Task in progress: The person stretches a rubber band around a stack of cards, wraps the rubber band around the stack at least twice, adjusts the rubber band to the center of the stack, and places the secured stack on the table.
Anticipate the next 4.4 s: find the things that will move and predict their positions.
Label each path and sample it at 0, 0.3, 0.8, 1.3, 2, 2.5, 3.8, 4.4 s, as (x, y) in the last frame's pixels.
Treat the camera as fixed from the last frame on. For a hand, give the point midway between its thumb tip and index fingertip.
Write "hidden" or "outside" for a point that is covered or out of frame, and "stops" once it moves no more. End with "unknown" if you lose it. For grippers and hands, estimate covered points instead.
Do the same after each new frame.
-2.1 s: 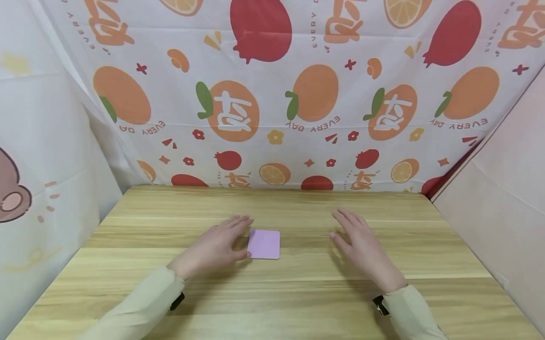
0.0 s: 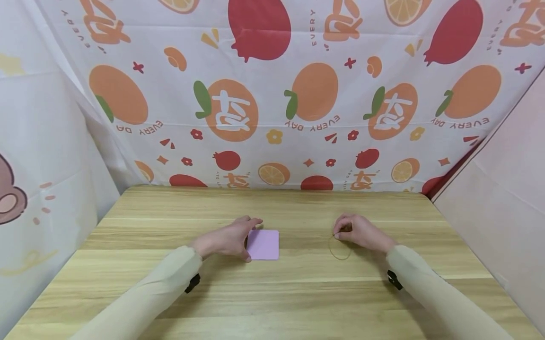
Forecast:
stack of lilac square cards: (263, 245) (262, 242) (263, 242) (263, 246) (261, 245) (264, 243) (273, 236) (277, 238)
thin tan rubber band: (340, 247) (339, 247) (339, 247) (340, 246) (344, 238) (345, 238) (310, 228) (299, 230)
left hand: (241, 241) (240, 243) (242, 243) (243, 241) (240, 238) (242, 237) (252, 231) (257, 232)
right hand: (320, 237) (320, 238) (321, 237) (323, 234) (327, 234) (324, 230) (288, 223) (278, 227)

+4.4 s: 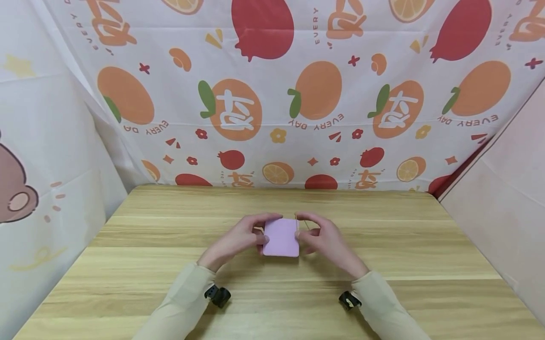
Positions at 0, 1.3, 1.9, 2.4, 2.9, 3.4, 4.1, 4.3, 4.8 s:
stack of lilac square cards: (281, 237) (288, 234) (278, 214) (261, 208) (265, 213) (269, 215) (273, 218) (273, 217) (270, 214)
thin tan rubber band: (302, 229) (300, 230) (287, 217) (274, 218) (274, 210) (274, 222) (284, 216) stops
left hand: (260, 231) (262, 236) (252, 220) (238, 215) (242, 219) (245, 222) (250, 225) (250, 223) (246, 221)
right hand: (281, 226) (283, 225) (273, 240) (262, 257) (260, 235) (250, 255) (272, 225) (276, 223) (277, 227)

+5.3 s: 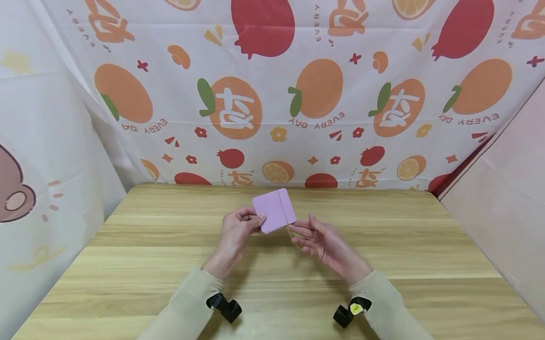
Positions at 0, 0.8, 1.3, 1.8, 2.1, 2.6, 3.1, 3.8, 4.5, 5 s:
stack of lilac square cards: (275, 211) (284, 227) (292, 238) (294, 238) (294, 237) (286, 234) (289, 244) (293, 243) (295, 244) (290, 238)
thin tan rubber band: (289, 221) (298, 234) (309, 240) (310, 242) (309, 239) (300, 232) (299, 244) (302, 243) (304, 245) (300, 239)
left hand: (250, 217) (259, 228) (265, 239) (267, 243) (267, 240) (261, 237) (263, 247) (267, 245) (270, 248) (266, 240)
right hand: (287, 221) (285, 221) (283, 226) (283, 229) (290, 225) (290, 215) (290, 219) (293, 216) (300, 208) (299, 209)

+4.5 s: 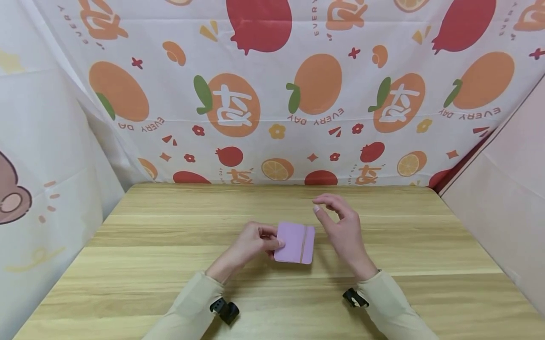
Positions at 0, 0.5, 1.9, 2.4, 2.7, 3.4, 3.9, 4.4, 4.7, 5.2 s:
stack of lilac square cards: (295, 243) (290, 236) (296, 236) (295, 238) (297, 239) (298, 243) (290, 232) (284, 225) stops
thin tan rubber band: (304, 244) (299, 237) (304, 236) (304, 238) (306, 239) (306, 244) (298, 232) (291, 225) (289, 222) (288, 222)
left hand: (269, 246) (265, 239) (267, 239) (266, 240) (267, 242) (270, 244) (262, 235) (256, 228) stops
right hand: (300, 206) (298, 207) (293, 219) (293, 220) (292, 220) (287, 224) (288, 219) (284, 236) (280, 242) (276, 241)

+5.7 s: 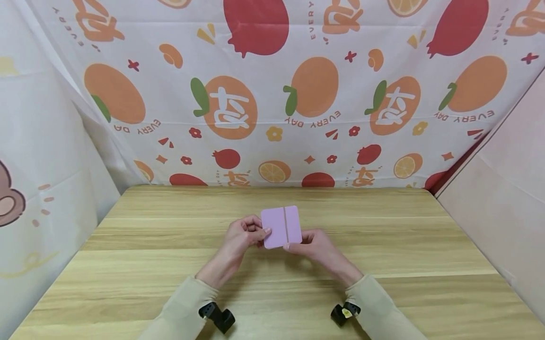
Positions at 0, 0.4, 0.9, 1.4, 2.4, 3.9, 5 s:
stack of lilac square cards: (282, 227) (280, 226) (286, 235) (290, 242) (296, 249) (286, 227) (282, 227)
thin tan rubber band: (286, 227) (285, 226) (291, 235) (295, 243) (299, 249) (286, 227) (283, 227)
left hand: (253, 231) (253, 230) (258, 238) (263, 245) (268, 249) (258, 230) (255, 230)
right hand: (271, 248) (271, 246) (281, 223) (283, 227) (281, 229) (272, 248) (276, 230)

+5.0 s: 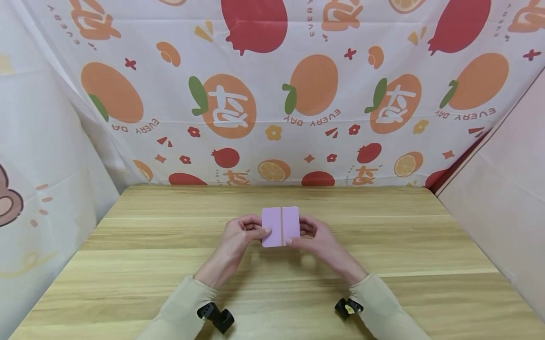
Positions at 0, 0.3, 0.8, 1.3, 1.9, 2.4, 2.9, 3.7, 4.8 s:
stack of lilac square cards: (281, 227) (281, 229) (283, 231) (284, 231) (283, 231) (286, 235) (289, 240) (288, 242) (285, 245)
thin tan rubber band: (282, 227) (283, 229) (284, 231) (285, 231) (284, 231) (286, 235) (289, 240) (288, 242) (286, 245)
left hand: (254, 230) (254, 232) (256, 234) (255, 224) (257, 239) (257, 243) (261, 249) stops
right hand: (274, 230) (274, 227) (277, 233) (278, 234) (276, 235) (276, 241) (280, 247) stops

